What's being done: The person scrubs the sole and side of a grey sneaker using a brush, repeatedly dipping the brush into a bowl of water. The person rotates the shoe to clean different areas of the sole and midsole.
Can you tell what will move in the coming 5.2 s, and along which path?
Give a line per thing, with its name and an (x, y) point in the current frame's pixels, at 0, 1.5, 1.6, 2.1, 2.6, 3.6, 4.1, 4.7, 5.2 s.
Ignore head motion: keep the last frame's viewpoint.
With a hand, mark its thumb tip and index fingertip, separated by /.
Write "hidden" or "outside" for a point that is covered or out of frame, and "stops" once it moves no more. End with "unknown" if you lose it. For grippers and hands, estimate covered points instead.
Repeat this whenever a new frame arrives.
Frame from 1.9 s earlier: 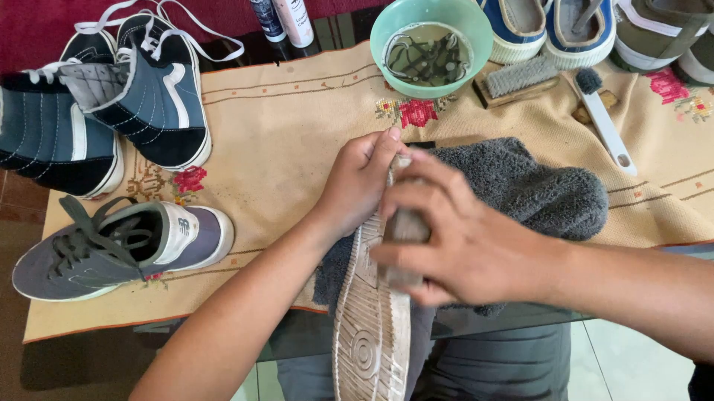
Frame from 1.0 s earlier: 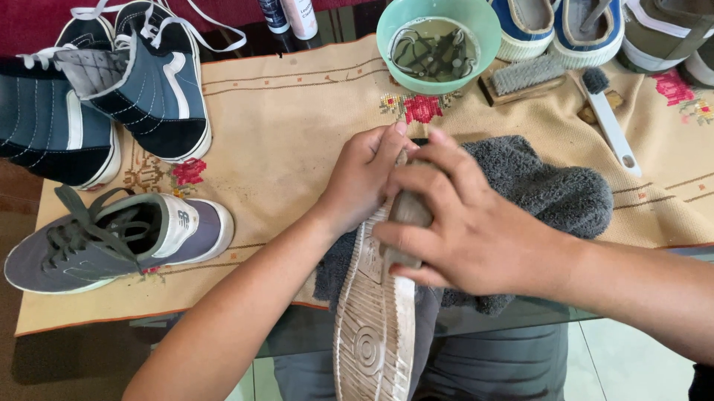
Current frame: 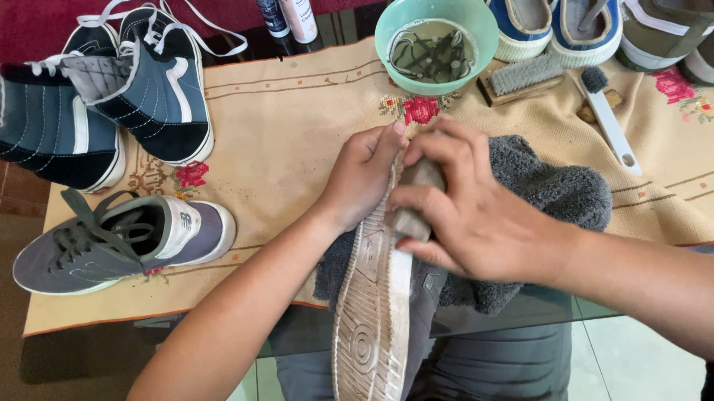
wooden brush with dark bristles: (417, 195) (395, 262) (402, 215) (416, 185) (422, 176) (402, 261) (420, 189) (410, 233) (409, 226)
left hand: (400, 124)/(402, 159) (403, 124)/(413, 156) (401, 124)/(408, 162) (400, 124)/(393, 159) (401, 122)/(394, 163) (404, 124)/(419, 157) (400, 123)/(405, 161) (399, 121)/(418, 153) (400, 122)/(414, 155)
right hand: (400, 252)/(398, 196) (391, 330)/(373, 286) (384, 282)/(380, 230) (397, 235)/(393, 183) (410, 222)/(402, 173) (404, 329)/(382, 286) (405, 245)/(401, 196) (402, 294)/(391, 252) (404, 291)/(386, 231)

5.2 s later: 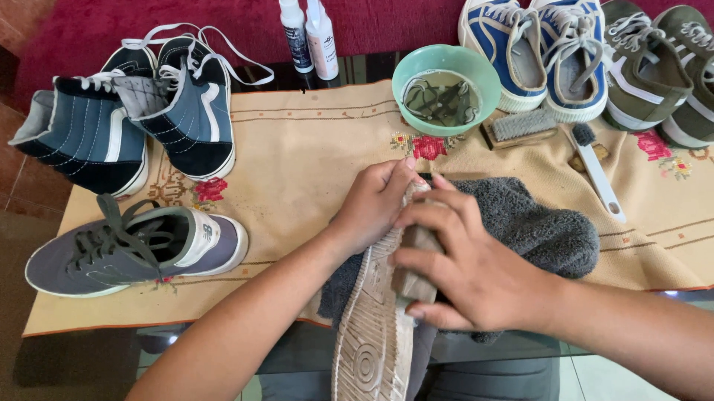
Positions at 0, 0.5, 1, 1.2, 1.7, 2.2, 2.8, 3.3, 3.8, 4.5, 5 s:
wooden brush with dark bristles: (417, 254) (418, 260) (428, 231) (418, 255) (414, 282) (419, 243) (430, 216) (415, 249) (412, 277) (428, 217) (437, 202)
left hand: (410, 159)/(421, 189) (412, 160)/(426, 191) (411, 159)/(418, 191) (411, 159)/(415, 192) (414, 160)/(427, 190) (412, 160)/(418, 194) (411, 160)/(416, 192) (412, 156)/(424, 188) (413, 159)/(424, 190) (412, 160)/(403, 193) (412, 159)/(421, 193)
right hand: (409, 314)/(396, 257) (418, 326)/(395, 280) (414, 284)/(404, 237) (410, 315)/(396, 268) (414, 346)/(391, 309) (403, 286)/(398, 251) (416, 261)/(411, 215) (405, 304)/(396, 259) (398, 343)/(393, 299) (411, 261)/(413, 214) (426, 235)/(424, 196)

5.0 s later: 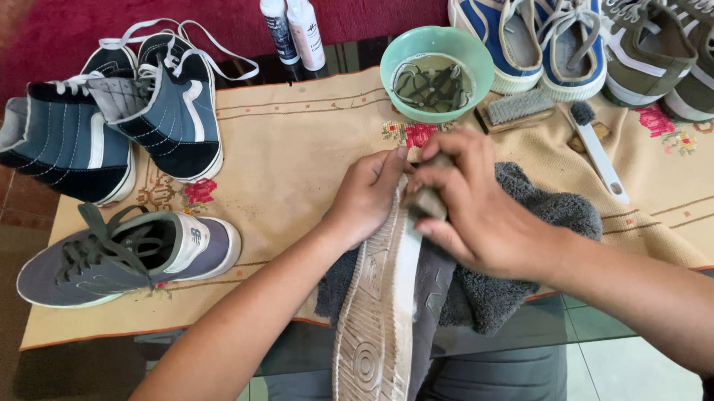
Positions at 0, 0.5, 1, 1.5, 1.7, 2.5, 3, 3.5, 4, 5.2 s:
wooden brush with dark bristles: (430, 192) (414, 243) (414, 249) (410, 280) (434, 177) (430, 190) (437, 183) (426, 215) (427, 208) (429, 223)
right hand: (419, 227)/(417, 186) (403, 293)/(395, 250) (398, 304)/(394, 257) (408, 345)/(388, 306) (424, 192)/(427, 157) (424, 209)/(414, 185) (443, 202)/(423, 178) (425, 268)/(394, 211) (425, 252)/(399, 191) (417, 273)/(405, 217)

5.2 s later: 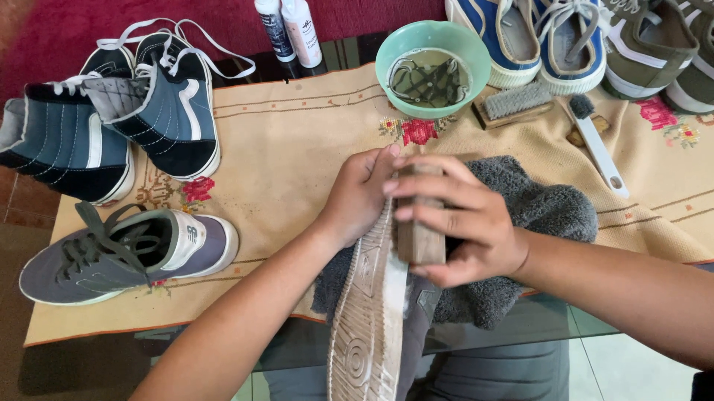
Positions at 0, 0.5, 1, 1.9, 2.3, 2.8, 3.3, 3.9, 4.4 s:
wooden brush with dark bristles: (421, 221) (428, 201) (426, 164) (433, 170) (423, 217) (429, 156) (513, 143) (508, 138) (508, 138)
left hand: (396, 147)/(398, 183) (396, 149)/(420, 154) (397, 145)/(384, 181) (397, 149)/(399, 184) (394, 150)/(409, 180) (396, 146)/(390, 182) (396, 149)/(412, 178) (399, 147)/(411, 174) (400, 145)/(416, 170)
right hand: (410, 271)/(397, 215) (418, 238)/(402, 182) (412, 180)/(415, 132) (421, 184)/(418, 141) (409, 271)/(397, 204) (419, 163)/(412, 129) (480, 136)/(505, 144) (498, 196)/(508, 204) unknown

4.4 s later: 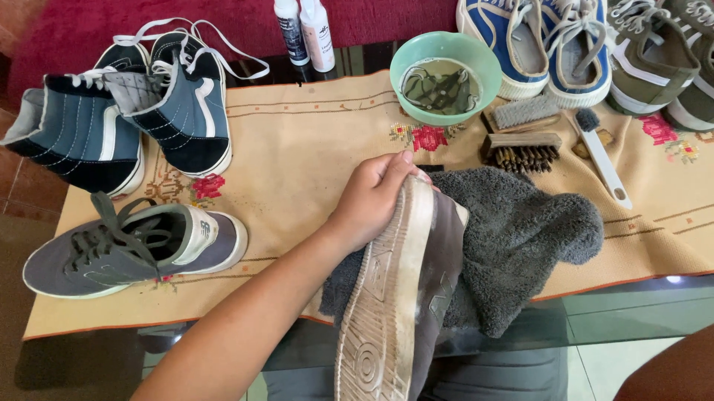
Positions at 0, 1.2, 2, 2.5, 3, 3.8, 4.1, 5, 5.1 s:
dark grey fluffy towel: (496, 243) (465, 279) (479, 249) (520, 252) (445, 228) (439, 236) (446, 236) (505, 272) (505, 272)
left hand: (414, 150)/(427, 175) (409, 169)/(409, 188) (408, 150)/(424, 182) (371, 133)/(395, 166) (369, 140)/(391, 171) (365, 152)/(389, 173) (375, 147)/(394, 178) (372, 143)/(409, 171) (370, 142)/(408, 171)

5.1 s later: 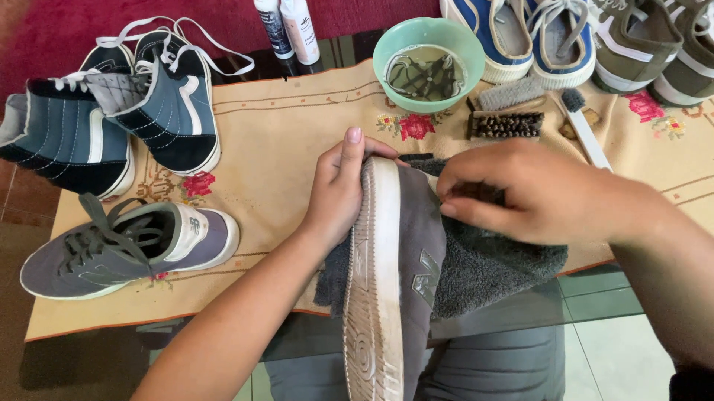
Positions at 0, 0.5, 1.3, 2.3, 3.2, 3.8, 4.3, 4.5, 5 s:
grey sneaker without laces: (390, 287) (391, 285) (404, 283) (373, 188) (398, 223) (386, 231) (379, 231) stops
wooden brush with dark bristles: (505, 125) (505, 125) (505, 125) hidden (506, 126) (503, 44) (419, 72) (425, 67) (449, 48)
left hand: (354, 129)/(395, 157) (389, 149)/(412, 161) (355, 132)/(395, 158) (380, 207)/(369, 91) (392, 232)/(442, 193) (421, 193)/(399, 212) (414, 200)/(394, 213) (415, 200)/(391, 215) (416, 197)/(399, 211)
right hand: (447, 207)/(447, 209) (443, 210)/(430, 212) (429, 244)/(432, 205) (473, 165)/(485, 154) (525, 147)/(517, 111) (501, 46)/(504, 22) (430, 83)/(409, 61) unknown

